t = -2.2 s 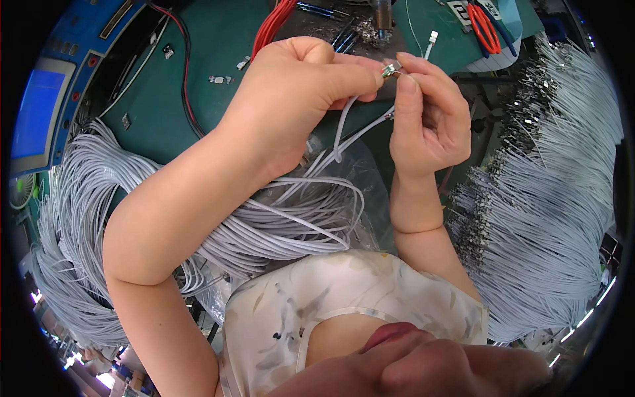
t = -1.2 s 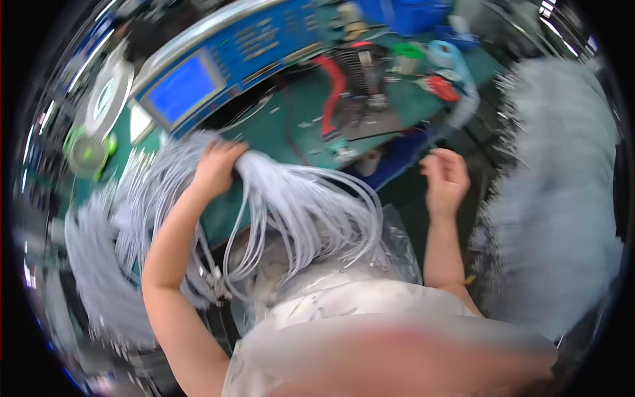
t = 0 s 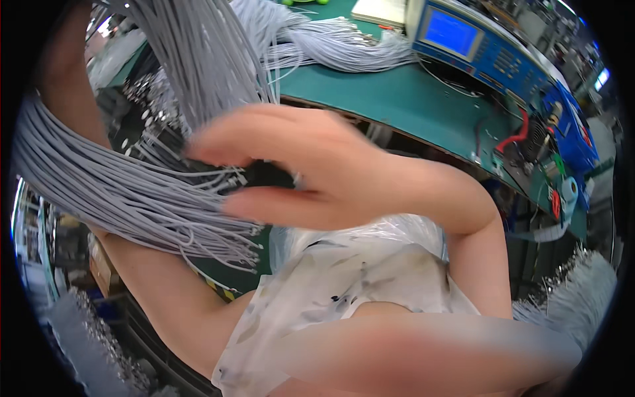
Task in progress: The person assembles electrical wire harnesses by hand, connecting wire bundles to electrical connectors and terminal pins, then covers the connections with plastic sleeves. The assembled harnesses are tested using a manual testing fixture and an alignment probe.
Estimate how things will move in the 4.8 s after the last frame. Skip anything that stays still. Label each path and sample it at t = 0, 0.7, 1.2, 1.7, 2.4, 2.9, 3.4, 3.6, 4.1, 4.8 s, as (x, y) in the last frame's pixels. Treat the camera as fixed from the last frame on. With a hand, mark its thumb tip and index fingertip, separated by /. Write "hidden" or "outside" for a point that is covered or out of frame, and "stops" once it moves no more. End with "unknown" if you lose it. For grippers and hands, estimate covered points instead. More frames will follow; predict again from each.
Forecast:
bundle of grey USB cables: (79, 174) (91, 157) (374, 214) (427, 225) (427, 220) (397, 217) (401, 209) (426, 228) (426, 175) (421, 175)
right hand: (246, 196)/(211, 144) (233, 154)/(224, 108) (448, 208)/(464, 186) (456, 233)/(467, 218) (462, 223)/(460, 218) (454, 229)/(452, 226) (461, 215)/(458, 214) (469, 238)/(468, 237) (432, 205)/(435, 187) (480, 178)/(471, 183)

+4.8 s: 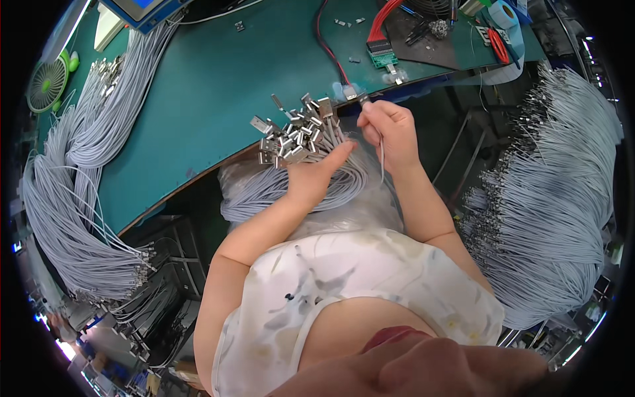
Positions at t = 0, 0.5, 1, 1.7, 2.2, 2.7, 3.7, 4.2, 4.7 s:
left hand: (348, 148)/(339, 137) (349, 145)/(340, 137) (352, 152)/(346, 138) (350, 149)/(345, 138) (350, 143)/(347, 143) (355, 152)/(347, 143) (361, 161)/(354, 150) (349, 155)/(350, 152) (347, 153)/(353, 157)
right hand: (369, 104)/(361, 119) (361, 106)/(357, 126) (355, 114)/(352, 126) (356, 119)/(352, 130) (357, 100)/(352, 113) (359, 109)/(357, 122) (356, 129)/(350, 128) (366, 110)/(366, 124) (365, 106)/(361, 118)

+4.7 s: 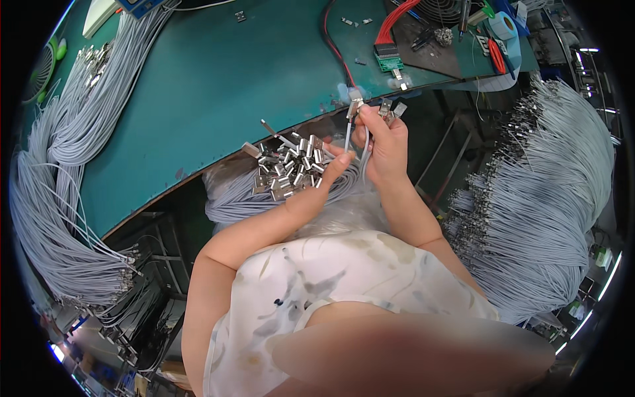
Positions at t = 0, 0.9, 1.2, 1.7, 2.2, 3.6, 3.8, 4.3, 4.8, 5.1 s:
bundle of grey USB cables: (283, 179) (286, 171) (286, 175) (289, 169) (289, 169) (286, 173) (287, 171) (288, 163) stops
left hand: (346, 156)/(350, 159) (350, 149)/(347, 138) (350, 156)/(342, 142) (350, 147)/(348, 139) (350, 153)/(345, 141) (349, 158)/(345, 148) (355, 163)/(349, 151) (351, 140)/(351, 139) (348, 149)/(347, 145) (350, 152)/(336, 151)
right hand: (366, 108)/(361, 120) (357, 107)/(351, 119) (355, 120)/(351, 127) (351, 106)/(346, 118) (365, 106)/(358, 116) (355, 117)/(350, 125) (364, 116)/(361, 124) (359, 110)/(354, 114) (364, 111)/(363, 115) (352, 110)/(348, 111)

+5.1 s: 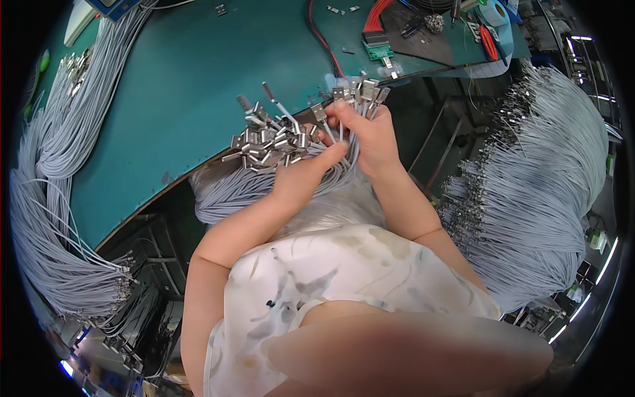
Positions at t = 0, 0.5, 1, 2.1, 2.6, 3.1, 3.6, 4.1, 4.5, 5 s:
left hand: (342, 145)/(327, 144) (346, 141)/(336, 137) (342, 147)/(334, 136) (343, 138)/(339, 141) (336, 141)/(333, 131) (345, 141)/(339, 134) (335, 140)/(334, 137) (344, 142)/(339, 145) (346, 140)/(340, 136) (335, 141)/(329, 136)
right hand: (343, 101)/(339, 102) (354, 99)/(351, 102) (354, 107)/(353, 110) (355, 96)/(352, 103) (354, 104)/(355, 97) (343, 107)/(344, 97) (350, 97)/(346, 96) (357, 100)/(356, 100) (342, 104)/(343, 92) (356, 94)/(355, 93)

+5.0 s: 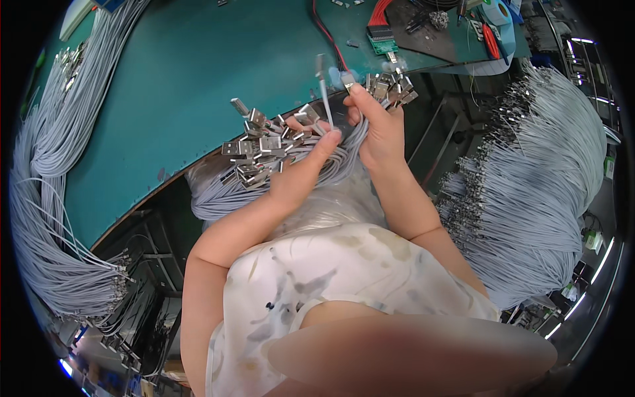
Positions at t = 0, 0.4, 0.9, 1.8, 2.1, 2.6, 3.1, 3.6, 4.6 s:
bundle of grey USB cables: (275, 163) (280, 173) (277, 159) (279, 156) (281, 153) (281, 149) (278, 153) (282, 161) (286, 151)
left hand: (336, 136)/(330, 131) (341, 153)/(336, 150) (346, 132)/(340, 129) (350, 137)/(341, 131) (343, 141)/(339, 131) (343, 127)/(338, 119) (344, 134)/(330, 128) (348, 141)/(339, 135) (342, 135)/(341, 128)
right hand: (358, 89)/(358, 88) (349, 103)/(351, 96) (354, 94)/(352, 94) (342, 102)/(345, 92) (355, 102)/(355, 93) (349, 95)/(352, 83) (359, 92)/(362, 84) (352, 106)/(357, 101) (358, 101)/(361, 92)

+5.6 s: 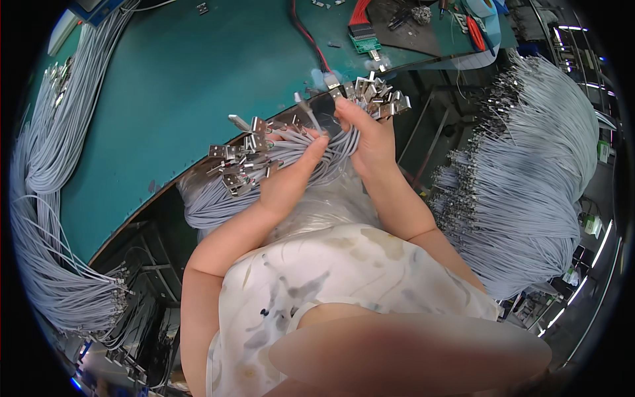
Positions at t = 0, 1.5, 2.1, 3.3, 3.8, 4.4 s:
left hand: (322, 140)/(321, 137) (334, 137)/(324, 139) (332, 135)/(325, 135) (303, 131)/(307, 128) (321, 138)/(311, 131) (318, 139)/(309, 138)

